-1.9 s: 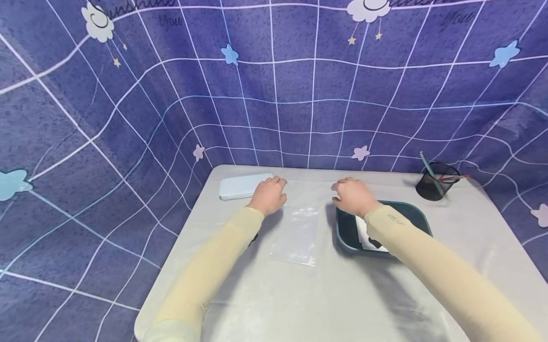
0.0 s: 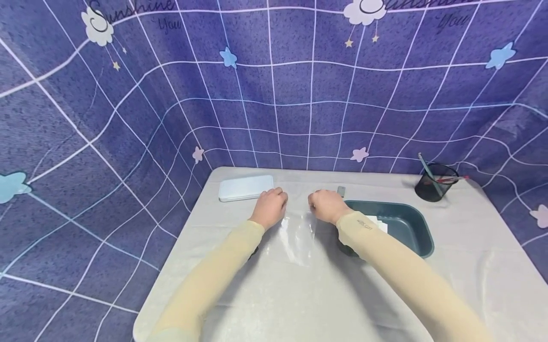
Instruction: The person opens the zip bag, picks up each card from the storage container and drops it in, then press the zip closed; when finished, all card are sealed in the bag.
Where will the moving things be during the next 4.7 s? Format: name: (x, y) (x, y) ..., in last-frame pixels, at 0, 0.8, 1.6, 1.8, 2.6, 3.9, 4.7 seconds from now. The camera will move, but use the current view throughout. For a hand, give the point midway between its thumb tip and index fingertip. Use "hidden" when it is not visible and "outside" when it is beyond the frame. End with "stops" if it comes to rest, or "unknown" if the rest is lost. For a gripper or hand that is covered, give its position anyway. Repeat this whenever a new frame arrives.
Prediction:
clear plastic zip bag: (297, 234) (306, 214) (310, 213) (308, 214) (308, 213) (320, 212) (319, 214)
left hand: (279, 203) (290, 192) (289, 196) (284, 200) (299, 212) (312, 215) (300, 217)
right hand: (307, 208) (317, 201) (320, 216) (319, 218) (313, 225) (311, 213) (328, 218)

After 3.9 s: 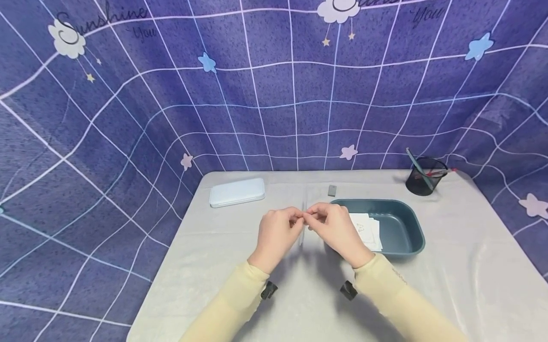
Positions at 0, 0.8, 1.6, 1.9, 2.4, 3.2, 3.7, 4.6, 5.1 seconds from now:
left hand: (298, 217) (286, 220) (283, 220) (288, 201) (293, 202) (280, 202) (278, 215) (286, 221) (297, 218)
right hand: (297, 215) (314, 220) (317, 218) (310, 221) (309, 223) (315, 218) (325, 219) (320, 219) (324, 218)

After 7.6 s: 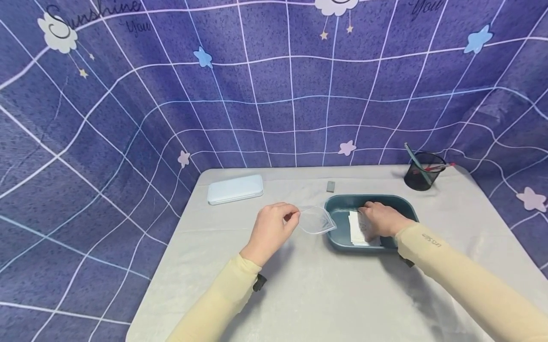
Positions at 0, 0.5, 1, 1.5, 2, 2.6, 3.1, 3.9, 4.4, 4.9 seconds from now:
white paper card: (363, 227) (364, 227) (367, 226) (373, 227) hidden (357, 200) (338, 217) (328, 221) (325, 222) (324, 217)
right hand: (358, 226) (358, 221) (363, 214) (364, 216) (361, 210) (351, 195) (331, 209) (311, 214) (310, 215) (317, 213)

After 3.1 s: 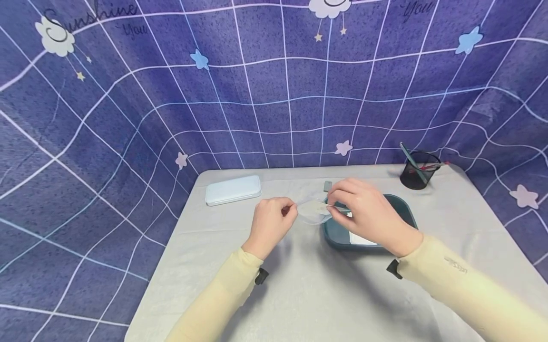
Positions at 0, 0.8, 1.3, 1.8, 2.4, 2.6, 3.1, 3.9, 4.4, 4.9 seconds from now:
white paper card: (319, 208) (308, 214) stops
white paper card: (360, 238) (360, 238) (360, 238) (360, 238) (360, 238) (360, 238) (360, 238) (359, 223) (357, 221) (357, 217)
right hand: (327, 208) (307, 214) (307, 215) (313, 212) (339, 197) (346, 201) (356, 218) (358, 223) (357, 222) (358, 215)

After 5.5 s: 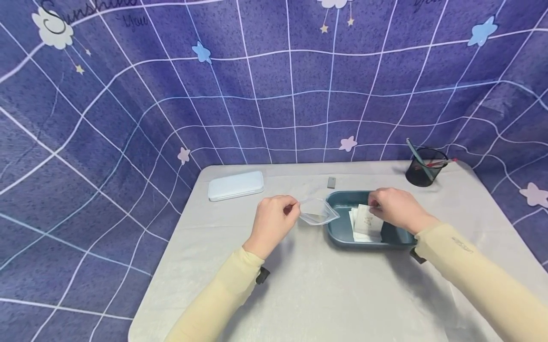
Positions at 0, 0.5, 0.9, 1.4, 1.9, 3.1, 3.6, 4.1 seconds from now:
white paper card: (369, 219) (366, 208) (362, 190) hidden (323, 212) (317, 216) stops
right hand: (366, 210) (364, 205) (361, 196) (339, 205) (324, 213) (318, 216) (316, 211) (339, 198)

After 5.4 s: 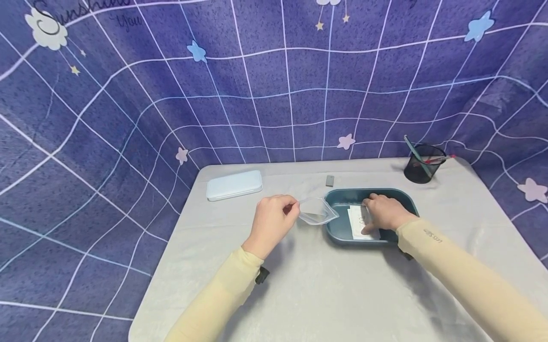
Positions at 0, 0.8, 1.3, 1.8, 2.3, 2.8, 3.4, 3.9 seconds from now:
white paper card: (364, 221) (365, 218) (364, 217) (362, 214) (352, 198) (331, 201) (316, 215) (311, 216)
right hand: (357, 219) (360, 209) (362, 204) (363, 205) (361, 193) (347, 198) (328, 212) (319, 213)

